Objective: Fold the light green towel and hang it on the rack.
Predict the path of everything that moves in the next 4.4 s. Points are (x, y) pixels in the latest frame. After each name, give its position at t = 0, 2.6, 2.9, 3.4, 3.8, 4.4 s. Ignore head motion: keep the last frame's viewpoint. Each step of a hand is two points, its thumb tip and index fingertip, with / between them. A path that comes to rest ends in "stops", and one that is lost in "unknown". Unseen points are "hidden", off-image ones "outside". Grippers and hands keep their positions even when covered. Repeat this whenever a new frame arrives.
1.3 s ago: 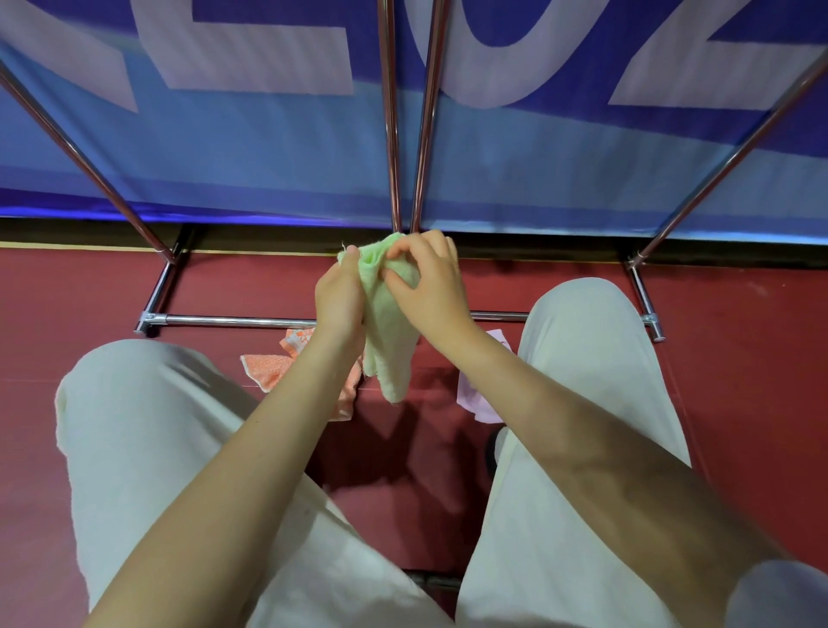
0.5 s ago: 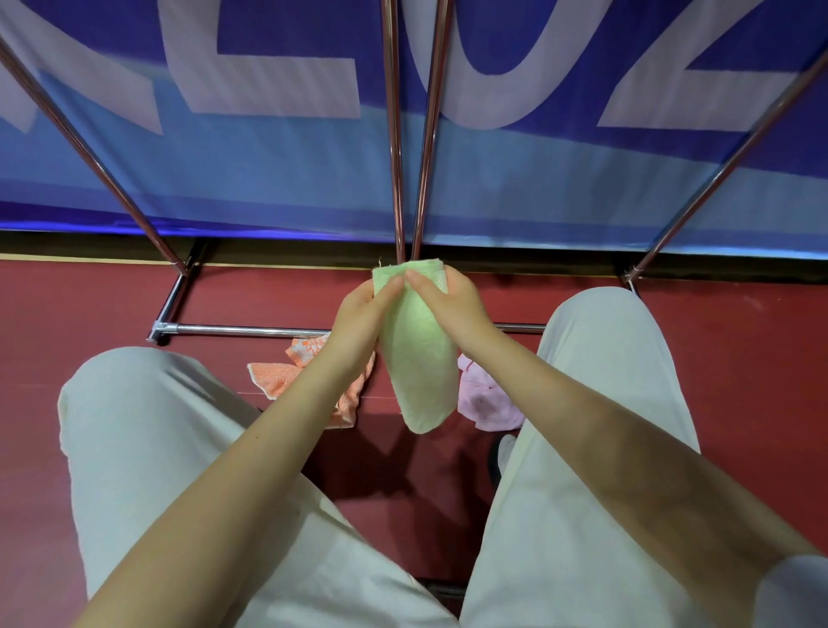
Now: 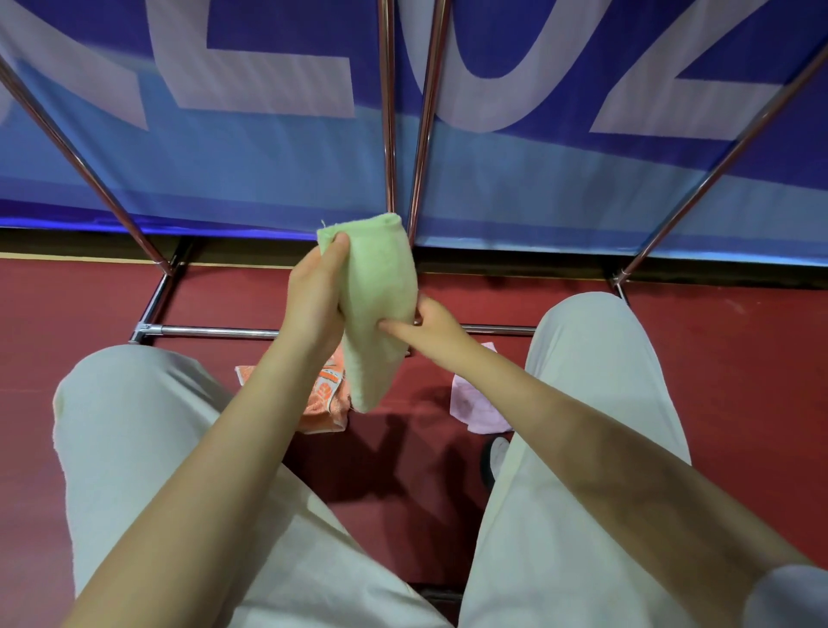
light green towel: (375, 304) hidden outside outside outside outside

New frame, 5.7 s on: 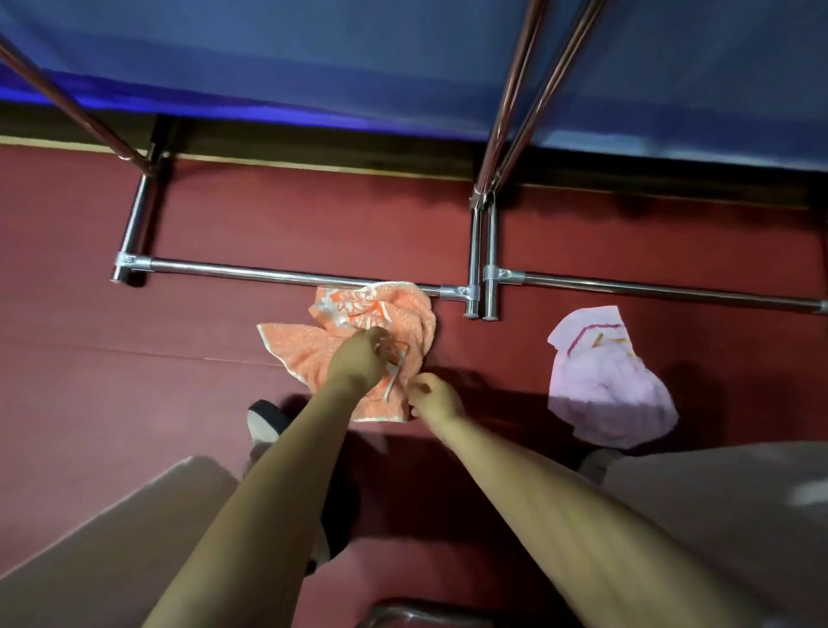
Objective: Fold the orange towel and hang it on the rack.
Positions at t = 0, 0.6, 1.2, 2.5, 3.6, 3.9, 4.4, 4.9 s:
orange towel: (356, 339) (364, 340) (395, 389) hidden hidden hidden hidden hidden
left hand: (380, 345)/(386, 338) (382, 345)/(387, 333) (417, 284)/(423, 300) (248, 457)/(273, 497) (301, 526)/outside outside/(693, 577) outside (392, 562)/(439, 623)
right hand: (403, 391)/(403, 395) (380, 378)/(383, 377) (430, 312)/(430, 325) (618, 526)/(601, 504) unknown

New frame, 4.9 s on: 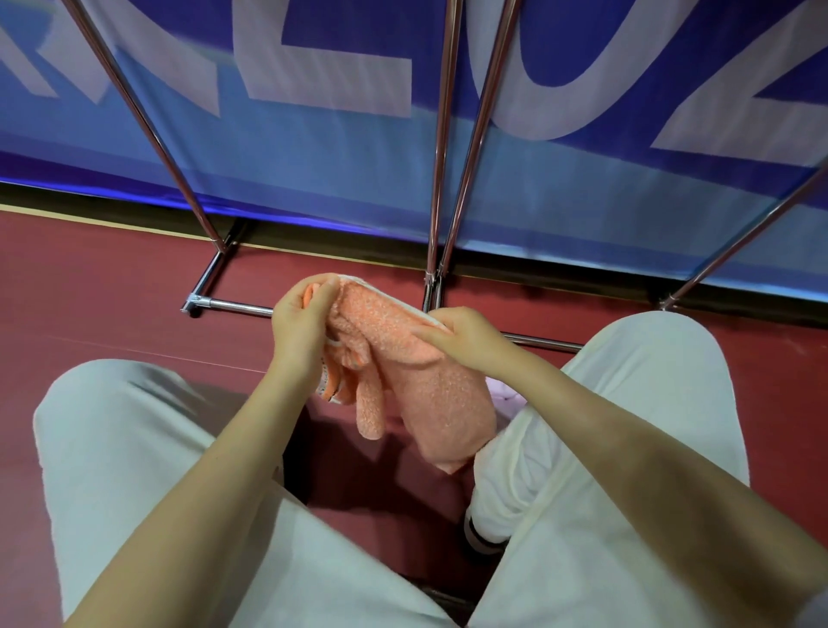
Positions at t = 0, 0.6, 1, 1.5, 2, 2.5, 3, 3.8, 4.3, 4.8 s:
orange towel: (408, 369) (374, 353) (364, 359) (387, 374) (410, 390) (396, 355) (396, 348) (393, 347) (379, 353) (349, 348)
left hand: (334, 282)/(342, 281) (257, 284)/(263, 279) (238, 286)/(242, 281) (269, 316)/(280, 313) (322, 302)/(334, 307) (353, 283)/(375, 292) (367, 263)/(388, 268) (380, 263)/(398, 277) (346, 269)/(366, 287) (264, 256)/(279, 260)
right hand: (412, 328)/(437, 345) (456, 358)/(474, 372) (491, 364)/(507, 378) (507, 339)/(493, 338) (449, 337)/(443, 324) (402, 298)/(400, 306) (375, 270)/(383, 288) (386, 256)/(393, 265) (364, 304)/(378, 304) (383, 357)/(410, 356)

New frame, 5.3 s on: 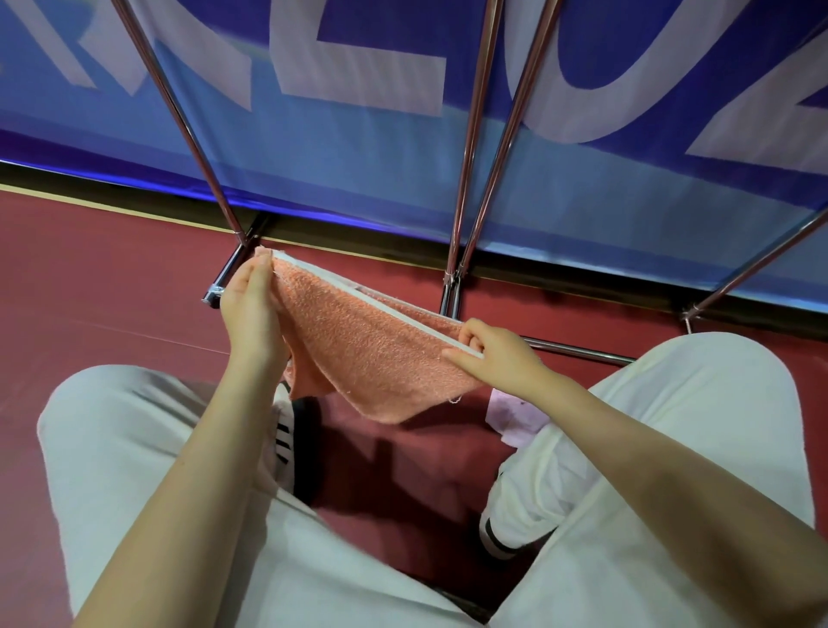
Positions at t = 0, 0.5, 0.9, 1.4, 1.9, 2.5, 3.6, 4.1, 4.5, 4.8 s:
orange towel: (369, 343) (374, 351) (381, 346) (408, 333) (419, 361) (425, 343) (432, 345) (440, 334) (443, 331) (444, 350)
left hand: (269, 253)/(282, 262) (276, 255)/(287, 269) (299, 257)/(315, 263) (268, 283)/(285, 282) (287, 275)/(302, 282) (301, 270)/(317, 288) (407, 262)/(431, 264) (425, 255)/(440, 251) (425, 252)/(442, 253) (426, 273)/(441, 270)
right hand: (444, 353)/(467, 350) (458, 345)/(472, 326) (474, 353)/(495, 353) (487, 297)/(505, 299) (498, 306)/(524, 312) (533, 318)/(534, 322) (438, 262)/(439, 282) (434, 265)/(426, 260) (433, 257)/(441, 256) (433, 265)/(452, 287)

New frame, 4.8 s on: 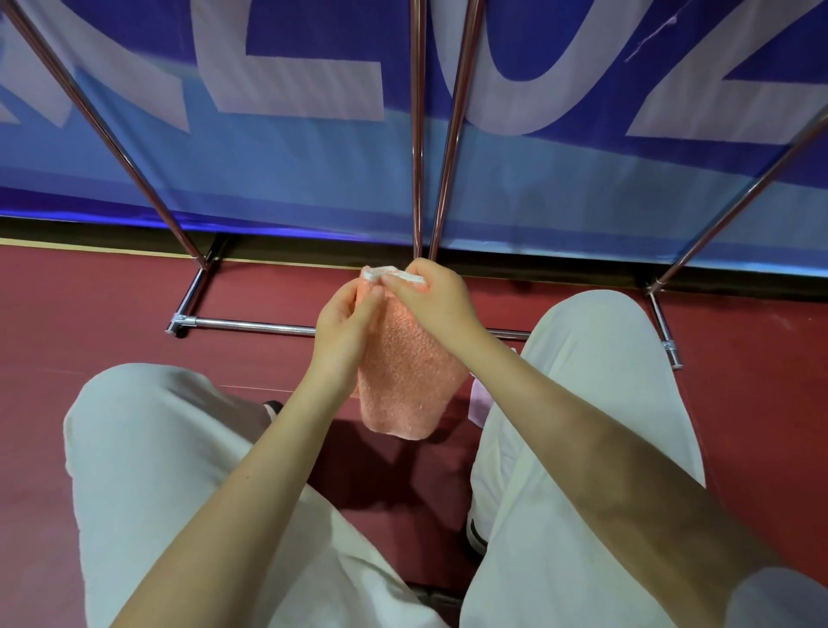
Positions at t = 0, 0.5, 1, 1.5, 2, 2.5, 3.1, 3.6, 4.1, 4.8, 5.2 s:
orange towel: (404, 360) (337, 372) (353, 366) (365, 333) (340, 309) (393, 328) (422, 264) (510, 335) (443, 393) (426, 382) (427, 385)
left hand: (375, 284)/(392, 279) (302, 307)/(323, 301) (266, 299)/(283, 303) (285, 273)/(315, 262) (230, 256)/(260, 248) (298, 277)/(303, 264) (348, 111)/(396, 132) (278, 150)/(305, 176) (286, 346)/(291, 362) (257, 341)/(261, 342) (258, 352)/(266, 365)
right hand: (383, 275)/(406, 294) (362, 353)/(390, 346) (384, 285)/(394, 293) (398, 261)/(399, 262) (401, 280)/(390, 282) (396, 271)/(395, 268) (412, 140)/(414, 146) (588, 251)/(553, 247) (549, 357)/(565, 389) (560, 359)/(562, 362) (555, 396)/(558, 390)

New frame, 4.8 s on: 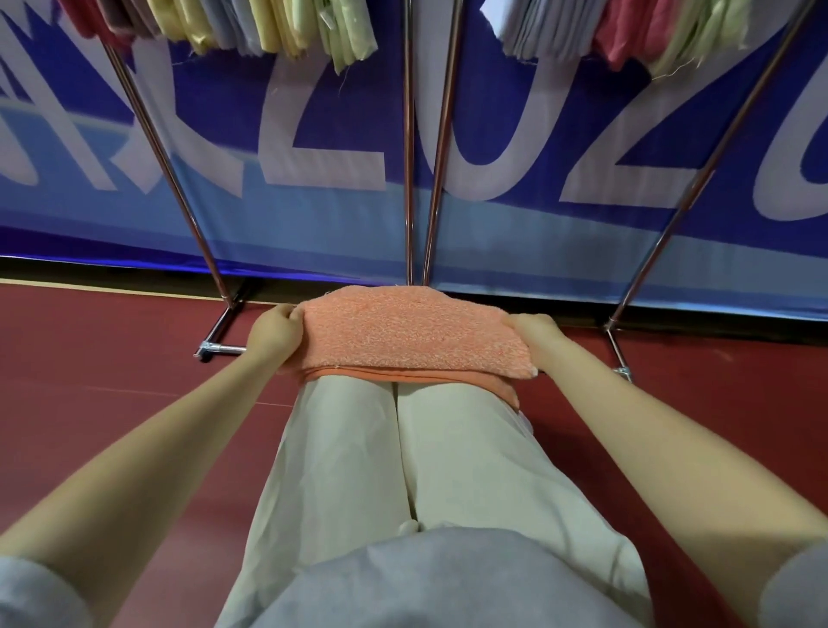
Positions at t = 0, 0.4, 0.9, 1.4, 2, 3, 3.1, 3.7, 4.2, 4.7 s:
orange towel: (408, 339) (408, 337) (407, 341) (407, 344) (403, 342) (407, 349) (408, 353) (413, 354) (414, 362) (412, 365)
left hand: (296, 305)/(295, 313) (295, 313)/(297, 330) (307, 343)/(314, 354) (317, 294)/(317, 307) (328, 293)/(332, 295) (274, 332)/(286, 320) (275, 360)/(295, 336) (360, 341)/(357, 331) (375, 324)/(378, 339) (398, 351)/(393, 328)
right hand: (497, 320)/(502, 328) (491, 336)/(495, 338) (486, 359)/(494, 367) (499, 313)/(503, 309) (473, 328)/(467, 331) (527, 351)/(530, 339) (527, 363)/(530, 351) (478, 350)/(472, 339) (457, 343)/(474, 360) (428, 353)/(438, 331)

